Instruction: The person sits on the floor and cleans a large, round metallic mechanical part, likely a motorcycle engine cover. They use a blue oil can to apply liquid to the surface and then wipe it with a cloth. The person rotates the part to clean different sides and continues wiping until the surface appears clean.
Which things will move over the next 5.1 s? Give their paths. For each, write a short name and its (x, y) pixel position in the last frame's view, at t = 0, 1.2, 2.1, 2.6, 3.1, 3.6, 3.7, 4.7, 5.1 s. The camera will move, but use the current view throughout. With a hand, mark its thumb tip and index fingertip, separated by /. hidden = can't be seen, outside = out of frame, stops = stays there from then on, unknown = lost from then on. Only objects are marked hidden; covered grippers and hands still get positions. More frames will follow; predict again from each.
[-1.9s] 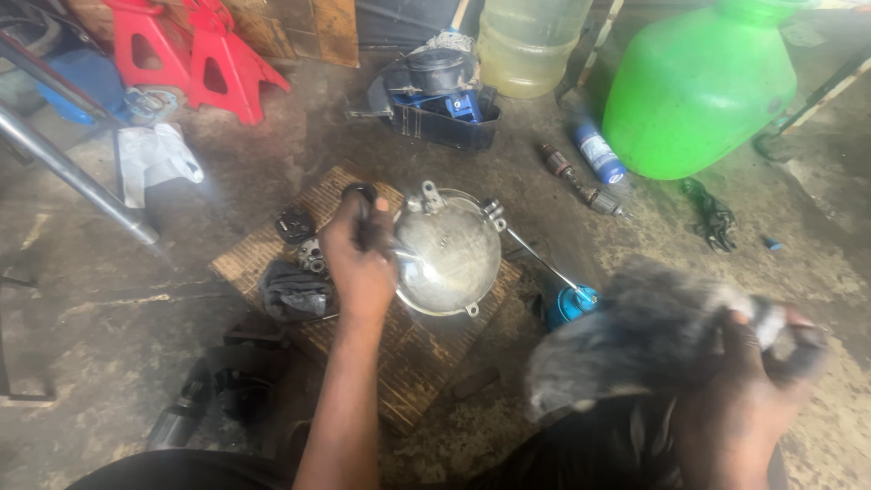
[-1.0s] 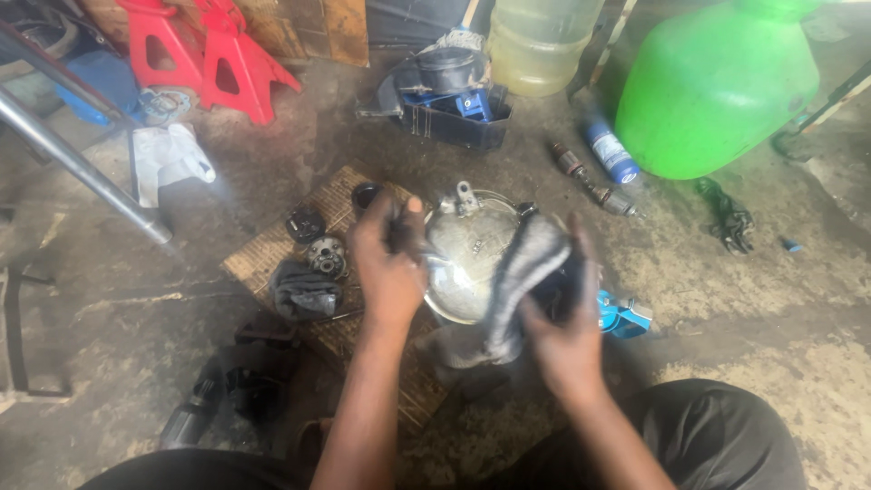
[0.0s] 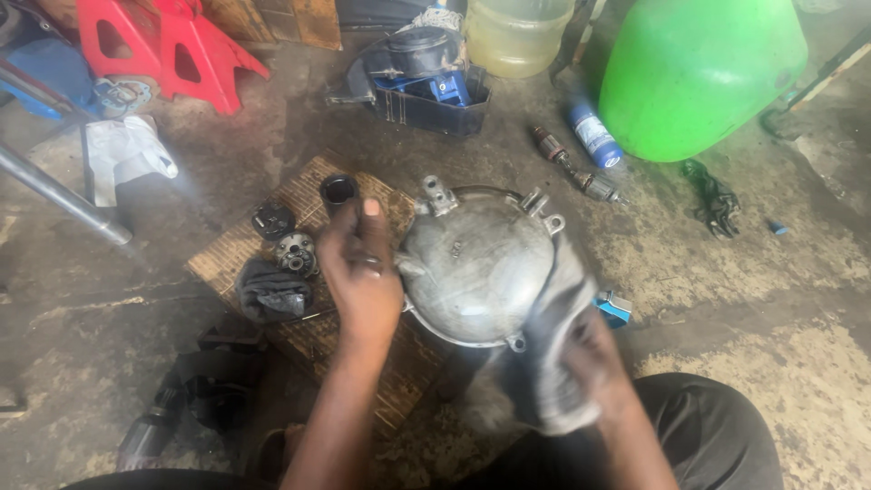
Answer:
round metal engine cover: (479, 268) (521, 269) (504, 272) (497, 277) (481, 275) (454, 260) (456, 260) (450, 257) (497, 295)
stained grey cloth: (551, 340) (555, 344) (560, 357) (594, 381) (543, 394) (540, 359) (538, 350) (512, 317) (548, 283)
left hand: (374, 206)/(384, 236) (443, 232)/(449, 250) (419, 223)/(393, 208) (398, 200)/(398, 240) (391, 210)/(387, 255) (360, 198)/(362, 235) (360, 198)/(364, 234) (393, 207)/(390, 239) (490, 257)/(488, 245)
right hand: (550, 318)/(531, 273) (606, 283)/(577, 275) (591, 280)/(542, 267) (621, 327)/(576, 307) (566, 312)/(530, 301) (540, 302)/(517, 301) (552, 301)/(532, 299) (481, 345)/(483, 304) (506, 321)/(501, 284)

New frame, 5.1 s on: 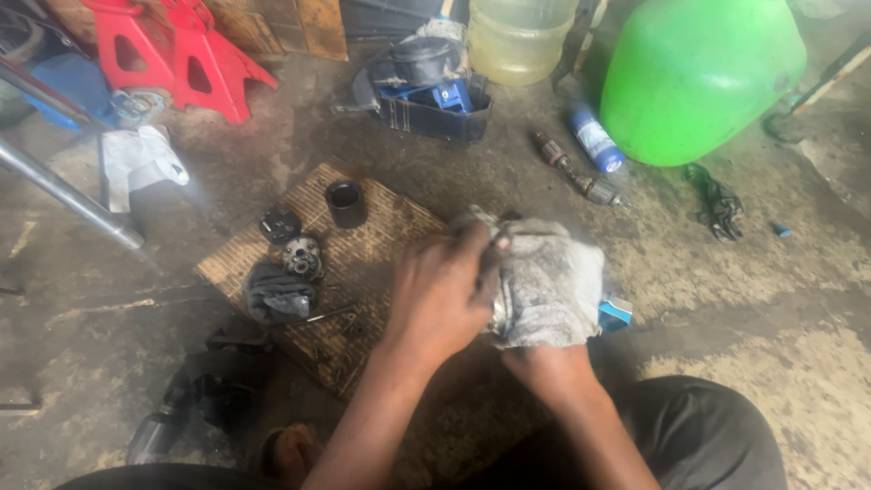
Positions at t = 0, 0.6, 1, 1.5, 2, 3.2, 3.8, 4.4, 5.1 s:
round metal engine cover: (495, 297) (483, 235) (489, 243) (491, 237) (452, 237) (470, 308) (431, 219) (506, 329) (429, 291)
stained grey cloth: (547, 286) (547, 276) (546, 259) (531, 235) (517, 318) (542, 298) (505, 315) (605, 304) (583, 295)
left hand: (487, 258)/(485, 247) (505, 278)/(504, 272) (528, 270)/(500, 278) (548, 294)/(533, 292) (386, 236)/(387, 246) (448, 248)/(426, 274) (427, 251)/(411, 277) (432, 259)/(439, 272) (363, 218)/(362, 234)
right hand: (505, 323)/(501, 286) (536, 291)/(531, 274) (531, 295)/(523, 264) (508, 290)/(501, 272) (459, 388)/(456, 339) (527, 286)/(504, 259) (444, 375)/(456, 312) (625, 341)/(607, 305) (567, 335)/(574, 290)

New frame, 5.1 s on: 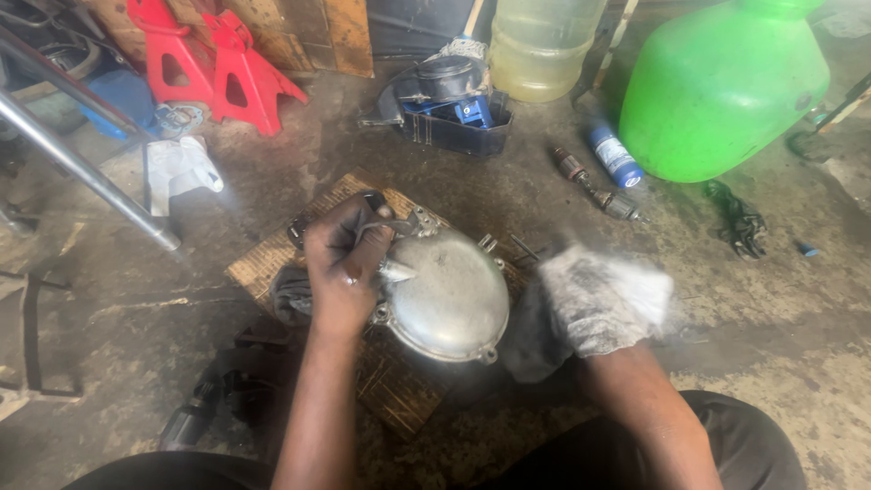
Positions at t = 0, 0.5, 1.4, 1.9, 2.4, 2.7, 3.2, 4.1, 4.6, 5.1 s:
round metal engine cover: (445, 295) (453, 284) (484, 280) (516, 301) (506, 298) (499, 291) (493, 282) (520, 260) (536, 243) (535, 255)
stained grey cloth: (596, 306) (508, 371) (544, 370) (602, 375) (563, 388) (585, 376) (546, 383) (544, 357) (531, 346) (546, 356)
left hand: (385, 226)/(383, 241) (380, 226)/(380, 246) (375, 223)/(384, 246) (419, 237)/(421, 252) (400, 234)/(404, 258) (395, 231)/(405, 250) (390, 228)/(398, 237) (451, 257)/(449, 281) (448, 242)/(453, 266) (462, 248)/(462, 269)
right hand: (580, 346)/(587, 301) (535, 343)/(536, 317) (559, 342)/(549, 320) (585, 302)/(561, 299) (577, 328)/(572, 317) (570, 303)/(562, 288) (569, 334)/(559, 306) (564, 326)/(547, 299) (550, 312)/(559, 279) (599, 299)/(569, 278)

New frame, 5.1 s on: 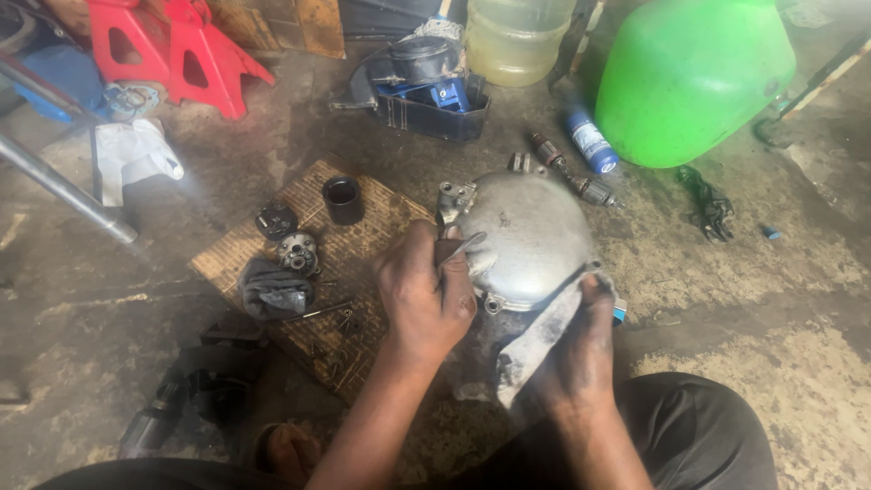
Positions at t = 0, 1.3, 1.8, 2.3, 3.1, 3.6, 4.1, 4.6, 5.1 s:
round metal engine cover: (523, 241) (546, 238) (544, 245) (507, 249) (533, 245) (534, 262) (542, 251) (530, 242) (523, 280)
stained grey cloth: (533, 343) (550, 334) (553, 340) (509, 360) (519, 332) (513, 382) (498, 344) (495, 359) (545, 362)
left hand: (448, 235)/(448, 257) (447, 236)/(451, 260) (493, 242)/(482, 266) (485, 243)/(460, 267) (508, 249)/(486, 251) (543, 277)/(519, 281) (485, 237)/(461, 215) (506, 275)/(466, 267) (472, 255)/(444, 223)
right hand: (587, 284)/(555, 263) (543, 322)/(539, 295) (586, 282)/(570, 264) (511, 311)/(490, 313) (526, 288)/(514, 277) (547, 292)/(526, 275) (504, 305)/(492, 304) (525, 323)/(512, 283) (614, 296)/(587, 274)

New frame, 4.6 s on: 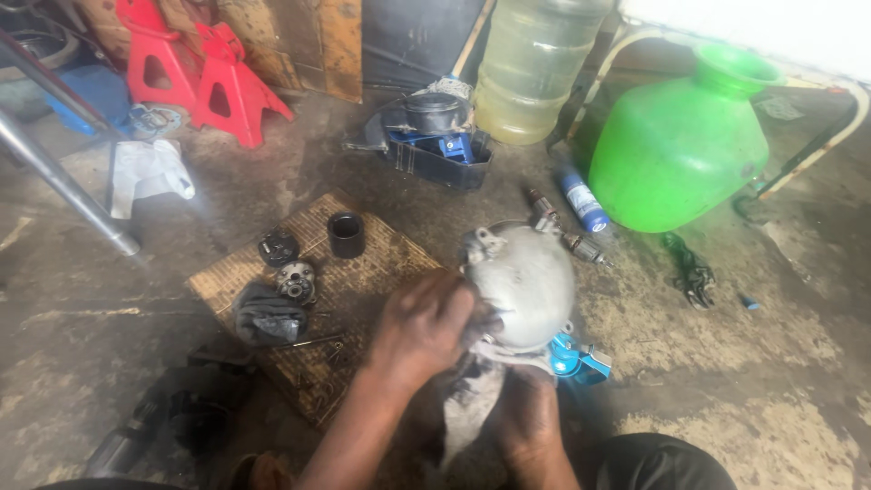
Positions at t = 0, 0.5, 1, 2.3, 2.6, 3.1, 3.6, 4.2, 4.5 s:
round metal engine cover: (520, 286) (511, 320) (461, 312) (460, 378) (447, 380) (449, 376) (444, 401) (445, 391) (444, 399)
stained grey cloth: (479, 395) (525, 404) (505, 393) (545, 360) (524, 416) (502, 435) (507, 441) (528, 430) (517, 425)
left hand: (498, 313)/(461, 303) (470, 291)/(447, 260) (408, 232)/(406, 221) (467, 276)/(456, 274) (453, 275)/(455, 260) (458, 276)/(453, 275) (472, 290)/(461, 281) (457, 270)/(457, 265) (466, 280)/(459, 287)
right hand: (510, 362)/(500, 323) (593, 344)/(569, 322) (504, 391)/(495, 370) (546, 365)/(527, 351) (527, 368)/(507, 345) (512, 368)/(494, 355) (519, 374)/(488, 363) (541, 415)/(495, 361) (521, 442)/(483, 372)

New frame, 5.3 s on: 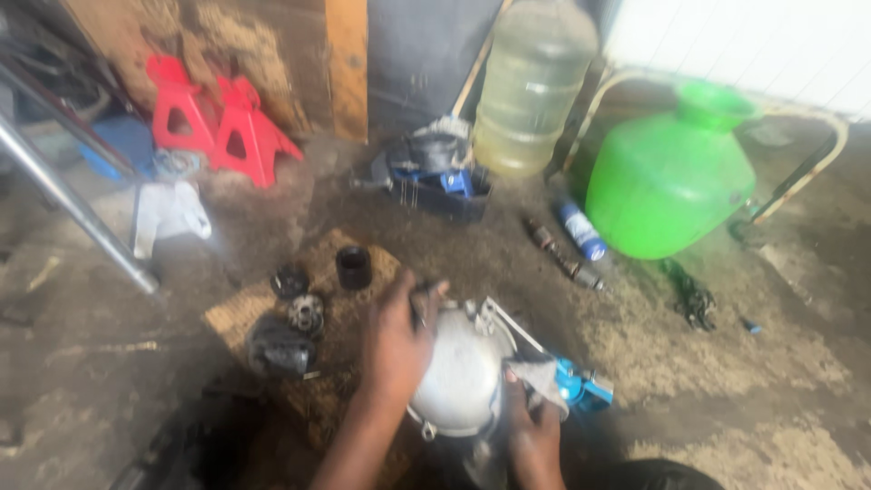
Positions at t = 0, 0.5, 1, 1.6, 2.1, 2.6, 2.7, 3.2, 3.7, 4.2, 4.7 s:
round metal engine cover: (456, 372) (459, 356) (503, 368) (494, 363) (484, 370) (493, 356) (487, 349) (482, 361) (472, 387) (489, 371) (470, 375)
stained grey cloth: (533, 388) (518, 375) (550, 387) (572, 350) (548, 349) (537, 321) (527, 328) (572, 351) (532, 345) (568, 349) (540, 363)
left hand: (436, 292)/(425, 278) (425, 290)/(422, 284) (479, 327)/(476, 309) (493, 316)/(478, 315) (491, 319)/(472, 319) (489, 333)/(475, 323) (480, 330)/(468, 315) (486, 314)/(468, 311) (486, 327)/(477, 320) (474, 314)/(468, 311) (464, 303)/(464, 303)
right hand: (513, 374)/(512, 374) (508, 374)/(522, 341) (556, 340)/(539, 371) (522, 366)/(528, 347) (506, 369)/(518, 345) (484, 362)/(494, 325) (479, 375)/(487, 331) (518, 364)/(527, 346) (506, 378)/(511, 351) (580, 354)/(571, 340) (516, 380)/(523, 354)

